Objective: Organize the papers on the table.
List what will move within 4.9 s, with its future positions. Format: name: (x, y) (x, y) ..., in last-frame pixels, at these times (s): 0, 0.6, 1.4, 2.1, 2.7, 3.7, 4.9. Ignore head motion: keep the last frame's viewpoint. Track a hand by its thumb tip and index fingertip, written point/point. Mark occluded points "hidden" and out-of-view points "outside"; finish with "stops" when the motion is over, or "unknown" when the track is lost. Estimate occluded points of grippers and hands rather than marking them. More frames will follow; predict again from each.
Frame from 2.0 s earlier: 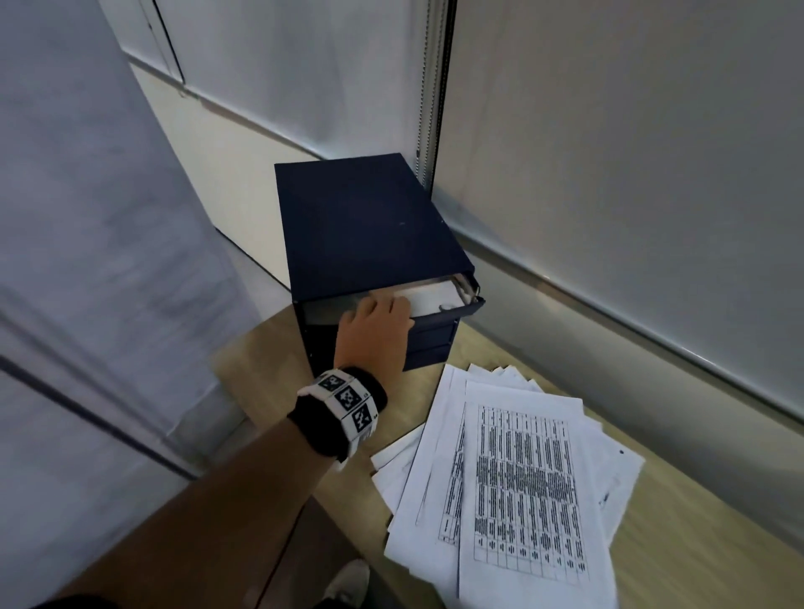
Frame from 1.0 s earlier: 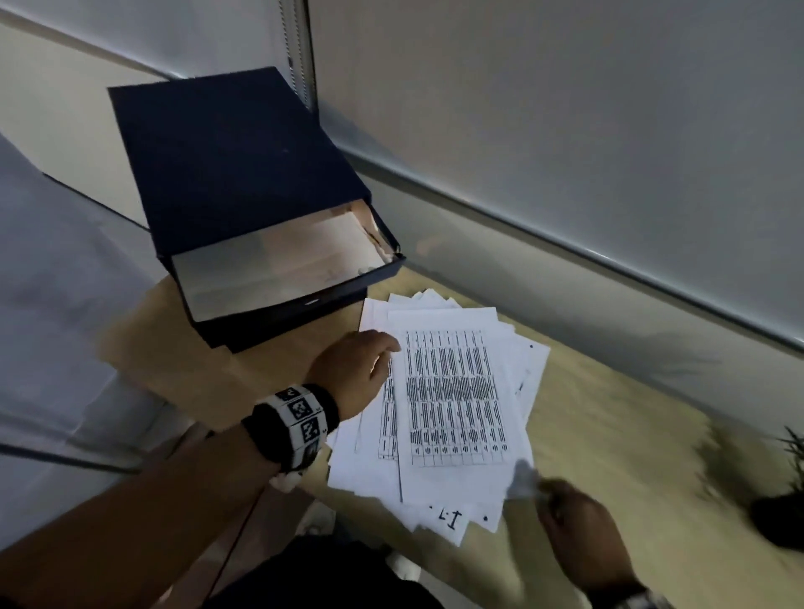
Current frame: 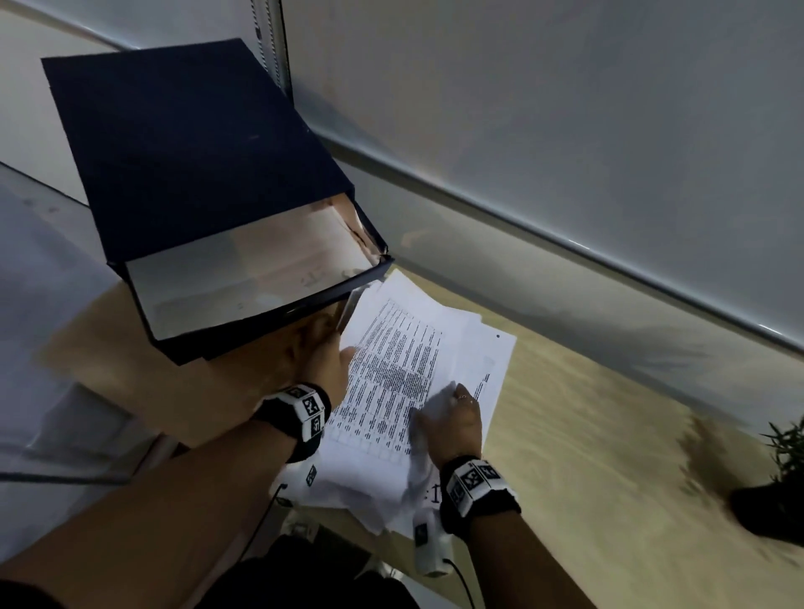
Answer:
stack of printed white papers: (402, 393) (385, 403) (390, 408) (394, 402) (374, 399) (352, 391) (404, 403)
left hand: (354, 343)/(334, 325) (308, 358)/(301, 344) (321, 363)/(309, 354) (356, 369)/(329, 346) (295, 363)/(278, 350) (284, 363)/(264, 347) (340, 363)/(331, 360)
right hand: (422, 402)/(443, 400) (457, 405)/(499, 398) (545, 345)/(567, 328) (447, 398)/(454, 379) (427, 423)/(499, 406) (407, 397)/(439, 398) (474, 389)/(482, 394)

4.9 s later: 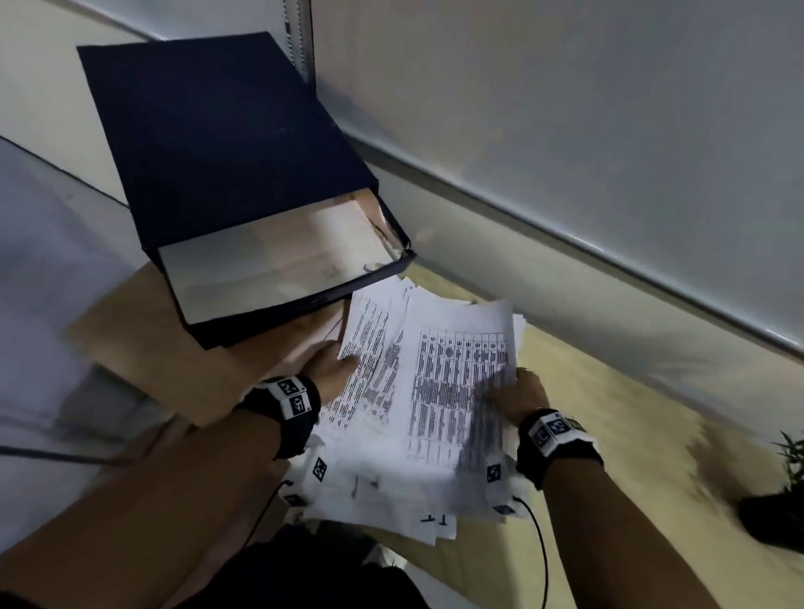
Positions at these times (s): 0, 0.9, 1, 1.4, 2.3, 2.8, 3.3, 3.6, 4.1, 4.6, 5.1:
stack of printed white papers: (417, 397) (394, 388) (386, 386) (367, 380) (401, 394) (420, 401) (429, 404) (428, 408) (482, 344) (484, 334) (496, 320)
left hand: (355, 355)/(346, 352) (345, 360)/(324, 333) (326, 353)/(303, 329) (303, 345)/(277, 315) (323, 357)/(301, 339) (373, 372)/(351, 345) (365, 343)/(366, 356) (393, 356)/(367, 358) (421, 348)/(420, 319) (446, 349)/(411, 343) (427, 314)/(418, 304)
right hand: (487, 387)/(494, 391) (443, 376)/(471, 375) (451, 384)/(506, 388) (418, 383)/(465, 388) (505, 387)/(540, 395) (626, 316)/(639, 297) (491, 400)/(510, 411) (487, 403)/(526, 392) (519, 378)/(554, 353) (518, 345)/(537, 334) (510, 367)/(533, 360)

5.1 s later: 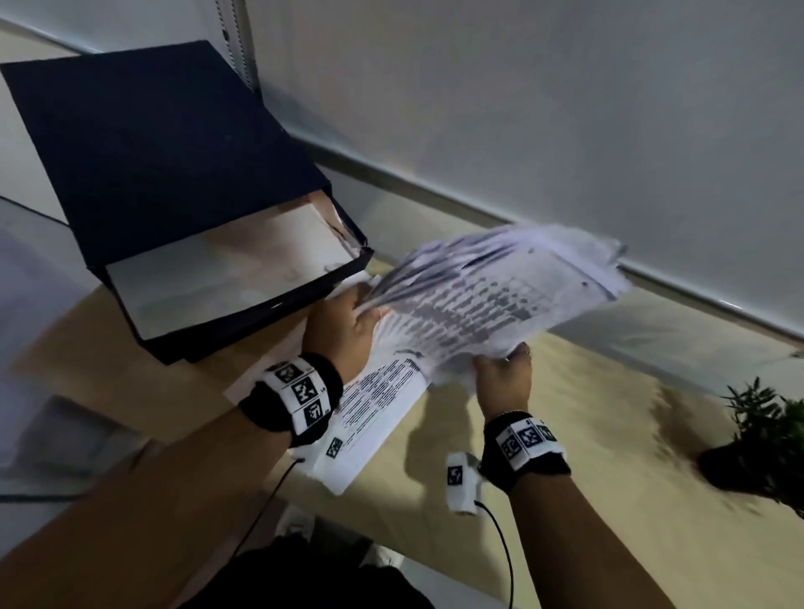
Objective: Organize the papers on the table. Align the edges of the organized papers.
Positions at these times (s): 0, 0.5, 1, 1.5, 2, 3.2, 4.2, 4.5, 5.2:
stack of printed white papers: (459, 308) (420, 309) (405, 361) (379, 375) (367, 379) (430, 380) (472, 268) (456, 328) (461, 326)
left hand: (389, 308)/(380, 299) (371, 289)/(366, 282) (356, 344)/(339, 323) (321, 363)/(294, 358) (308, 365)/(275, 357) (352, 371)/(357, 381) (392, 302)/(382, 282) (407, 321)/(378, 285) (420, 311)/(402, 282)
right hand: (477, 352)/(499, 343) (421, 410)/(453, 380) (473, 410)/(499, 417) (442, 411)/(462, 422) (425, 425)/(430, 431) (473, 382)/(493, 369) (518, 314)/(524, 303) (498, 324)/(520, 302) (580, 273)/(593, 255)

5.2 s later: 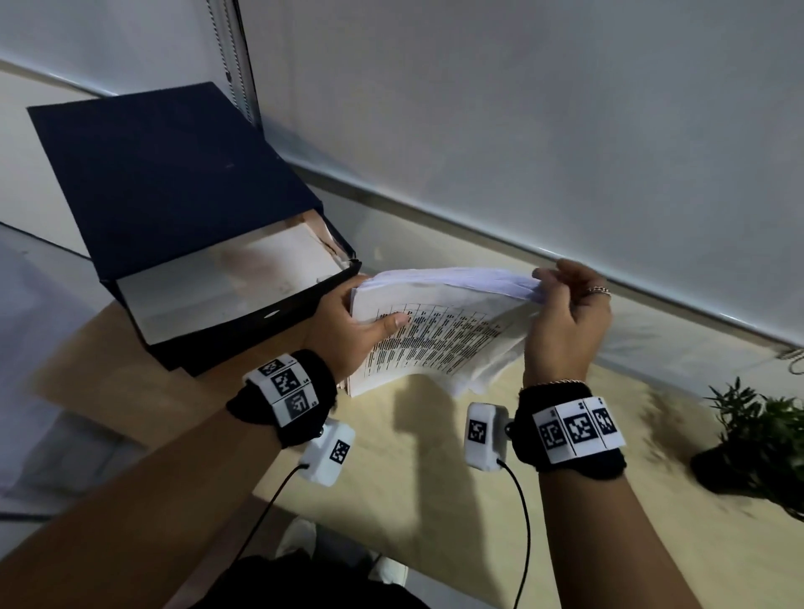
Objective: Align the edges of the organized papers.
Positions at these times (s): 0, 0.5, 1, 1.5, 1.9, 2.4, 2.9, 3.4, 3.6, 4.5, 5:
stack of printed white papers: (442, 329) (448, 334) (440, 320) (440, 317) (430, 328) (437, 329) (438, 330) (452, 317) (449, 323) (448, 362) (444, 360)
left hand: (404, 317)/(387, 291) (403, 319)/(383, 288) (384, 240)/(392, 238) (424, 262)/(406, 251) (416, 287)/(393, 270) (413, 290)/(401, 274) (406, 299)/(394, 283) (433, 265)/(424, 262) (394, 264)/(389, 257) (381, 319)/(384, 315) (400, 326)/(395, 304)
right hand: (547, 276)/(558, 259) (488, 323)/(518, 304) (536, 277)/(530, 271) (506, 286)/(520, 272) (493, 295)/(507, 286) (541, 284)/(576, 265) (489, 324)/(499, 314) (499, 310)/(521, 315) (539, 334)/(573, 313) (540, 352)/(545, 338) (511, 357)/(534, 328)

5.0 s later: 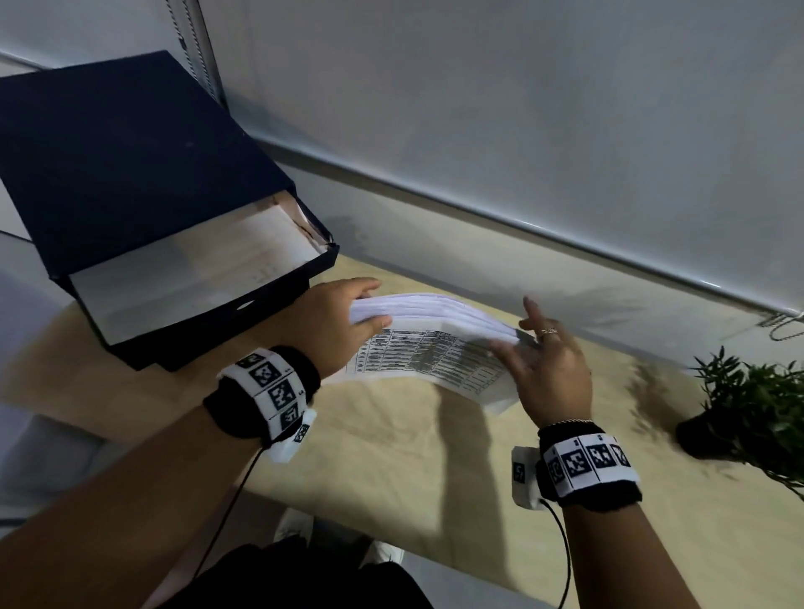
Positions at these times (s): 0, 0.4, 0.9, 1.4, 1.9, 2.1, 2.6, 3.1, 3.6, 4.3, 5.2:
stack of printed white papers: (430, 344) (433, 350) (451, 305) (424, 299) (425, 298) (426, 301) (432, 317) (439, 305) (463, 298) (433, 339) (456, 302)
left hand: (383, 312)/(377, 288) (388, 324)/(381, 299) (401, 289)/(395, 273) (381, 312)/(361, 280) (351, 218)/(366, 213) (393, 253)/(370, 228) (400, 290)/(391, 276) (431, 265)/(433, 253) (375, 282)/(370, 274) (356, 326)/(347, 313) (346, 319)/(337, 300)
right hand: (498, 338)/(521, 307) (500, 348)/(508, 342) (515, 321)/(569, 325) (454, 327)/(461, 315) (529, 260)/(525, 252) (478, 294)/(502, 273) (462, 325)/(472, 317) (478, 313)/(495, 311) (544, 321)/(549, 315) (505, 363)/(518, 361) (533, 363)/(537, 350)

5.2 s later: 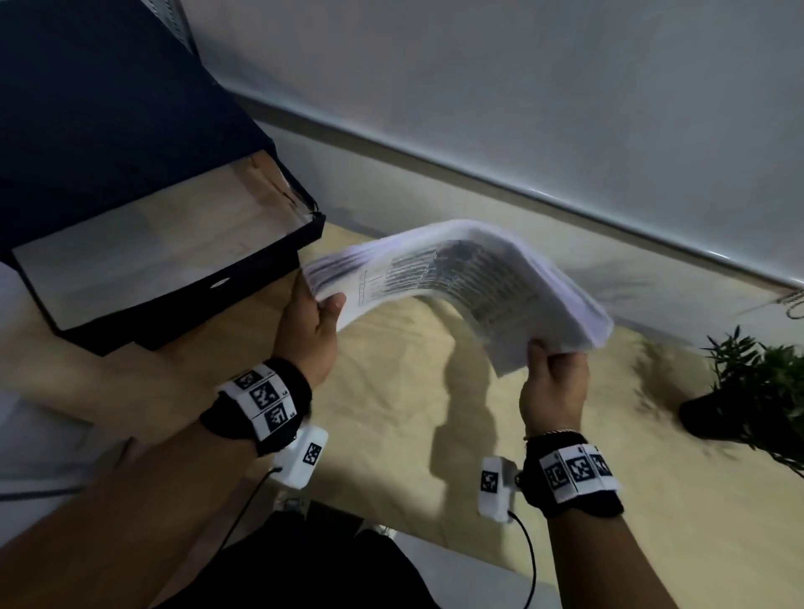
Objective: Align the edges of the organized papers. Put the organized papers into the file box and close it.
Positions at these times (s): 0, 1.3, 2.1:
stack of printed white papers: (455, 279) (406, 371) (356, 302)
left hand: (335, 296)/(326, 275) (315, 341)/(304, 330) (193, 206)/(175, 159)
right hand: (536, 344)/(541, 331) (487, 394)/(486, 394) (465, 351)/(447, 317)

